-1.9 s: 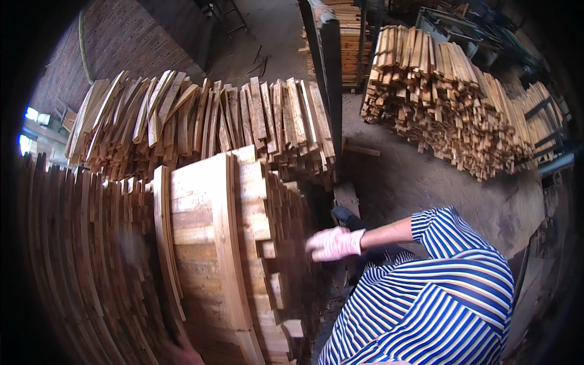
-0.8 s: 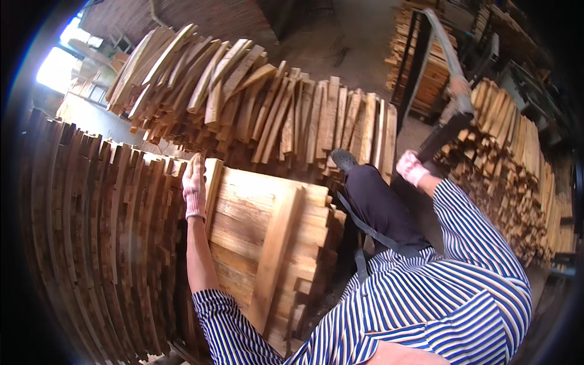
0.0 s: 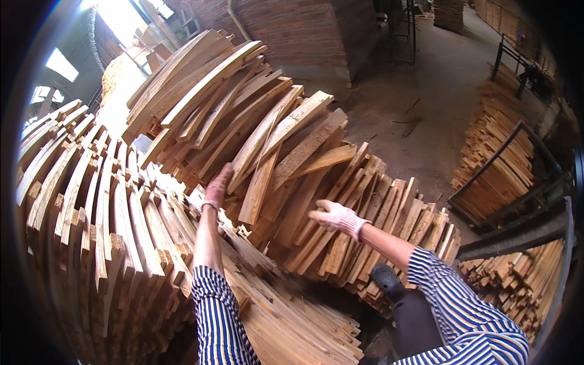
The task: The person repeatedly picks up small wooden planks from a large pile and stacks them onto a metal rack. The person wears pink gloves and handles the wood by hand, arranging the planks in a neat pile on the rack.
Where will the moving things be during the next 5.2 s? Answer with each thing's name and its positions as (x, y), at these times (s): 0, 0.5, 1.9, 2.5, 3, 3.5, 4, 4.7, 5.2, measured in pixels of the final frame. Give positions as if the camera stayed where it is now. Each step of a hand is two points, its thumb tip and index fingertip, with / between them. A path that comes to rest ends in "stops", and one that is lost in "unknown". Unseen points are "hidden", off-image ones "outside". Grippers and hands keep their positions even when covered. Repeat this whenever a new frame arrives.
first bundle of wooden planks: (285, 148) (322, 188) outside outside outside hidden hidden hidden hidden
second bundle of wooden planks: hidden hidden hidden hidden hidden (298, 202) (309, 164) (324, 187) (347, 204)
left hand: (228, 167)/(227, 173) (328, 220)/(325, 218) outside outside outside (221, 268)/(211, 250) (252, 182)/(242, 192) (308, 222)/(292, 224) (342, 225)/(342, 227)
right hand: (309, 213)/(317, 204) (340, 202)/(339, 199) outside/(183, 363) outside outside (256, 349)/(260, 316) (297, 181)/(320, 178) (326, 213)/(321, 215) (357, 239)/(352, 241)

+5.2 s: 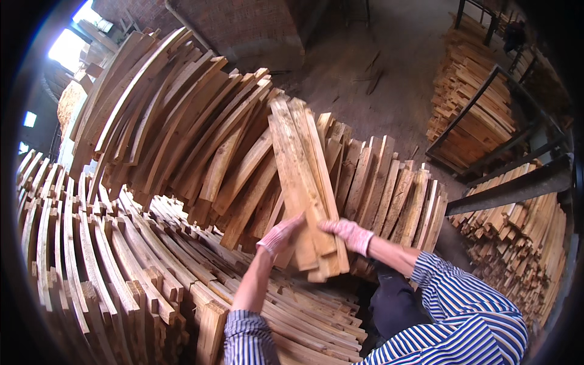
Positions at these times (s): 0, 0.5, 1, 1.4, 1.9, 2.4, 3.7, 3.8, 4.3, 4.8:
second bundle of wooden planks: (308, 187) (319, 271) hidden outside outside outside hidden hidden hidden hidden
third bundle of wooden planks: hidden hidden hidden hidden hidden hidden (308, 203) (308, 203) (312, 194) (331, 192)
left hand: (310, 208)/(312, 208) (324, 270)/(302, 246) unknown
right hand: (330, 221)/(326, 222) (341, 248)/(328, 235) outside outside/(173, 361) outside outside (339, 213)/(356, 196) (318, 216)/(330, 207) (315, 206)/(325, 205) (335, 207)/(347, 206)

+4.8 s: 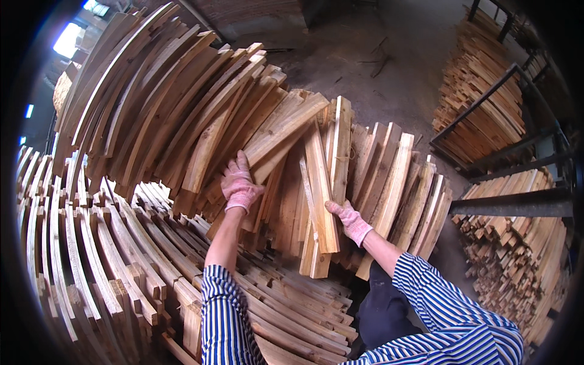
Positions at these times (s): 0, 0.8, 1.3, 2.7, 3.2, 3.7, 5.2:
third bundle of wooden planks: (323, 187) (340, 219) (327, 298) hidden outside outside outside
left hand: (261, 190)/(238, 151) (334, 215)/(338, 217) (329, 349)/(326, 307) outside outside outside outside
right hand: (326, 205)/(340, 201) (361, 206)/(343, 218) (377, 284)/(356, 263) unknown

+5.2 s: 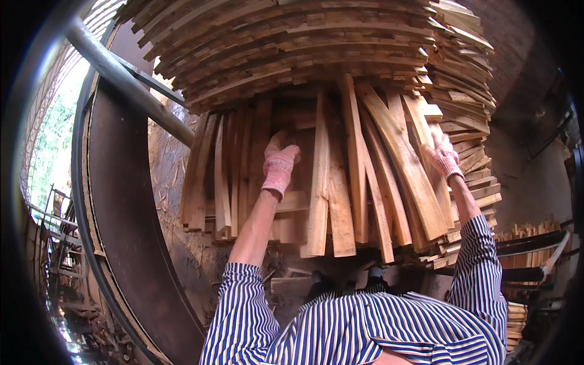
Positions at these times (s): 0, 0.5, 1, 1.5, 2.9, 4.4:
narrow wooden plank: (222, 173) (220, 176) (222, 178) (216, 184) (197, 178) (197, 178)
long brown wooden plank: (319, 178) (319, 178) (300, 165) (286, 164) (286, 164) (304, 165)
left hand: (299, 148)/(288, 134) (224, 169)/(211, 167) (233, 181)/(214, 166) (223, 183)/(204, 174) (193, 172)/(193, 171) (196, 171)/(201, 169)
right hand: (423, 146)/(432, 129) (260, 173)/(256, 166) (286, 158)/(299, 151) (238, 174)/(248, 144) (238, 179)/(248, 166) (288, 163)/(299, 148)

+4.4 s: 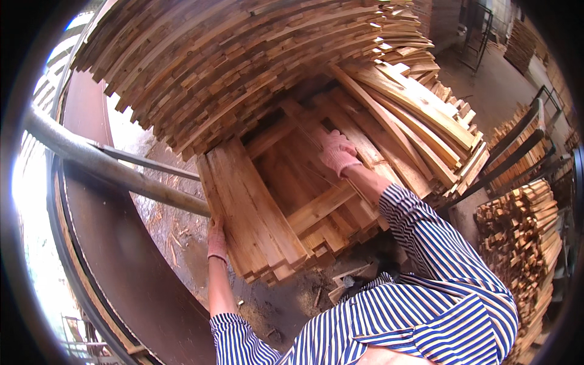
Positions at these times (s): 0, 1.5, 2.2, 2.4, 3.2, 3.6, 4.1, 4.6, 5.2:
long brown wooden plank: (333, 153) (279, 194) hidden hidden hidden hidden hidden hidden hidden
slim wooden slat: (383, 119) (396, 114) (297, 176) (290, 182) (290, 182) (290, 182) hidden hidden hidden
wide wooden plank: hidden hidden hidden hidden (409, 100) (403, 103) (307, 165) (300, 171) (300, 171)
thin wooden slat: hidden hidden hidden hidden hidden hidden (408, 136) (382, 125) (401, 114)
right hand: (321, 156)/(323, 139) (385, 104)/(377, 85) (284, 156)/(290, 144) (348, 127)/(347, 112) (398, 91)/(394, 81) (398, 93)/(397, 82) (298, 152)/(300, 138) (371, 116)/(373, 102) (385, 104)/(377, 90)

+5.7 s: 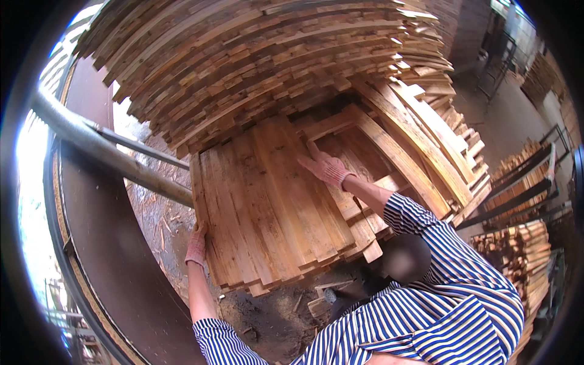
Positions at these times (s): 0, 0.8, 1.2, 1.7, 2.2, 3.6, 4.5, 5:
thin wooden slat: (318, 181) (330, 176) (330, 176) (330, 176) hidden hidden hidden hidden
tan wooden plank: (399, 160) (390, 157) (360, 174) (360, 174) hidden hidden hidden hidden
long golden wooden plank: (415, 146) (415, 146) (415, 146) (368, 176) (335, 190) (275, 230) (313, 211) (313, 211)
light flat wooden plank: hidden hidden hidden (418, 166) (418, 166) (418, 166) (437, 146) (437, 149)
small wood splinter: hidden hidden hidden hidden hidden hidden (378, 123) (343, 110)
left hand: (203, 223)/(205, 219) (213, 207)/(206, 206) (217, 203)/(209, 199) (208, 213)/(200, 212) (211, 202)/(205, 201) (268, 196)/(279, 203) (334, 138)/(302, 131) (348, 132)/(331, 124)
right hand: (303, 163)/(304, 147) (368, 150)/(374, 142) (379, 108)/(384, 102) (352, 166)/(354, 151) (318, 157)/(328, 146) (344, 140)/(343, 122) (399, 144)/(398, 125) (397, 146)/(396, 124)

